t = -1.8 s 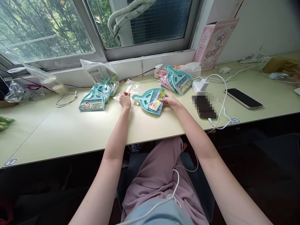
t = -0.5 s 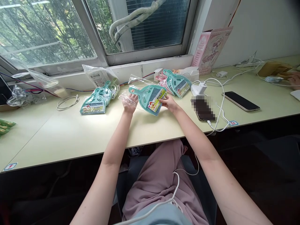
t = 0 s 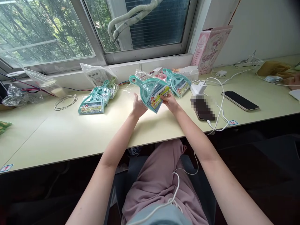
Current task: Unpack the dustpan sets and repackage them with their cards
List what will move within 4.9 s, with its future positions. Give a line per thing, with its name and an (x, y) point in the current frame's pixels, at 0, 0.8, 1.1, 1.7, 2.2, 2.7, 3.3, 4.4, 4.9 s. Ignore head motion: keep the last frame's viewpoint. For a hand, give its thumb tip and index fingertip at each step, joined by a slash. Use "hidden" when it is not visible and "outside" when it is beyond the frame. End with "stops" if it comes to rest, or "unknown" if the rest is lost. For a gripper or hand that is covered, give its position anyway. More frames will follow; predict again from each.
teal dustpan and brush set with card: (151, 92) (151, 95) (149, 95) (154, 91) (156, 90) (157, 90) (162, 92) (157, 94) (156, 94)
clear plastic bag: (135, 88) (136, 86) (135, 86) (141, 85) (146, 85) (147, 86) (154, 87) (153, 92) (151, 92)
left hand: (135, 92)/(152, 91) (133, 92)/(149, 93) (132, 92)/(147, 92) (139, 93)/(153, 93) (158, 102)/(150, 95) (159, 102)/(151, 96) (166, 108)/(160, 98) (161, 105)/(157, 100) (158, 105)/(155, 98)
right hand: (158, 96)/(161, 94) (158, 98)/(161, 95) (157, 96)/(158, 93) (160, 93)/(163, 88) (161, 96)/(165, 91) (165, 91)/(166, 91) (168, 94)/(169, 93) (166, 91)/(167, 89) (166, 91)/(167, 90)

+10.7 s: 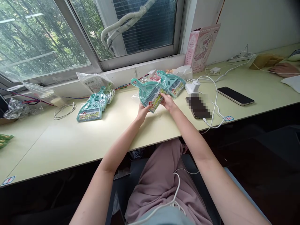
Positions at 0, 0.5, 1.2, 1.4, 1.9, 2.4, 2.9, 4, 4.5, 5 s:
teal dustpan and brush set with card: (150, 94) (149, 95) (148, 96) (148, 96) (143, 97) (143, 98) (144, 98) (142, 100) stops
clear plastic bag: (146, 94) (148, 96) (147, 99) (147, 99) (143, 101) (143, 102) (144, 102) (143, 104) (141, 101) (141, 102)
left hand: (153, 105)/(149, 101) (150, 105)/(146, 100) (146, 104)/(145, 101) (144, 104)/(143, 101) (138, 103)/(138, 102) (139, 104)/(140, 102) (140, 105)/(140, 103) (137, 106)/(139, 103) (134, 104)/(136, 102) unknown
right hand: (160, 93)/(160, 94) (165, 92)/(170, 85) (163, 93)/(160, 93) (161, 95)/(159, 95) (153, 102)/(154, 95) (153, 102)/(154, 97) (153, 99)/(157, 98) (153, 103)/(154, 101) (153, 101)/(150, 93) (151, 100)/(151, 100)

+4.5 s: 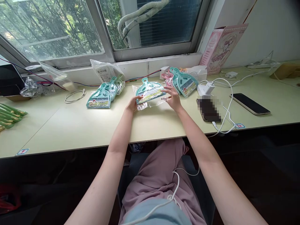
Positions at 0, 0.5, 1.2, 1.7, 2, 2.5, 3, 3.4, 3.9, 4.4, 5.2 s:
teal dustpan and brush set with card: (151, 93) (151, 95) (153, 94) (152, 93) (153, 95) (156, 95) (163, 89) (159, 91) stops
clear plastic bag: (151, 96) (150, 97) (153, 95) (152, 94) (153, 96) (156, 97) (162, 90) (159, 91) stops
right hand: (163, 98)/(161, 89) (161, 96)/(161, 96) (165, 92)/(162, 92) (165, 94)/(164, 94) (164, 98)/(164, 94) (165, 101)/(166, 98) (170, 97)/(172, 94) (168, 98)/(169, 95) (164, 99)/(166, 96) (162, 99)/(170, 90) (163, 94)/(169, 89)

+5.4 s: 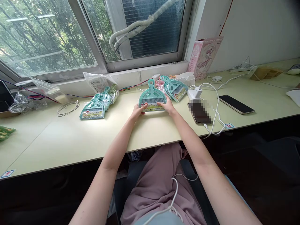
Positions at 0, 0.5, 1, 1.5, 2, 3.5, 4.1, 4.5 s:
teal dustpan and brush set with card: (152, 98) (146, 97) (158, 93) (172, 92) hidden (154, 101) (147, 99) (147, 99)
clear plastic bag: (152, 99) (145, 98) (157, 94) (171, 92) hidden (153, 103) (148, 101) (148, 100)
left hand: (148, 104)/(146, 105) (138, 99)/(140, 103) (138, 98)/(149, 101) (137, 98)/(146, 101) (142, 101)/(148, 103) (145, 104)/(146, 107) (143, 103)/(143, 104) (143, 101)/(145, 104)
right hand: (154, 102)/(162, 94) (159, 95)/(155, 97) (164, 97)/(165, 99) (182, 96)/(180, 95) unknown

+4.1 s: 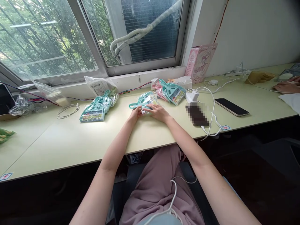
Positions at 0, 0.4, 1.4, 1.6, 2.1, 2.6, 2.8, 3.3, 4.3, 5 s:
left hand: (143, 105)/(143, 107) (142, 103)/(144, 106) (140, 105)/(140, 104) (142, 105)/(141, 104) (139, 101)/(141, 101) (149, 107)/(146, 105) (146, 110)/(144, 106) (141, 112)/(139, 106) (147, 108)/(139, 101) (150, 110)/(144, 104)
right hand: (150, 115)/(143, 109) (154, 109)/(145, 107) (153, 109)/(163, 94) (156, 106)/(156, 98) (158, 107)/(153, 104) (149, 115)/(146, 103) (152, 114)/(148, 100) (159, 104)/(159, 98) (162, 103)/(163, 100) (155, 107)/(158, 105)

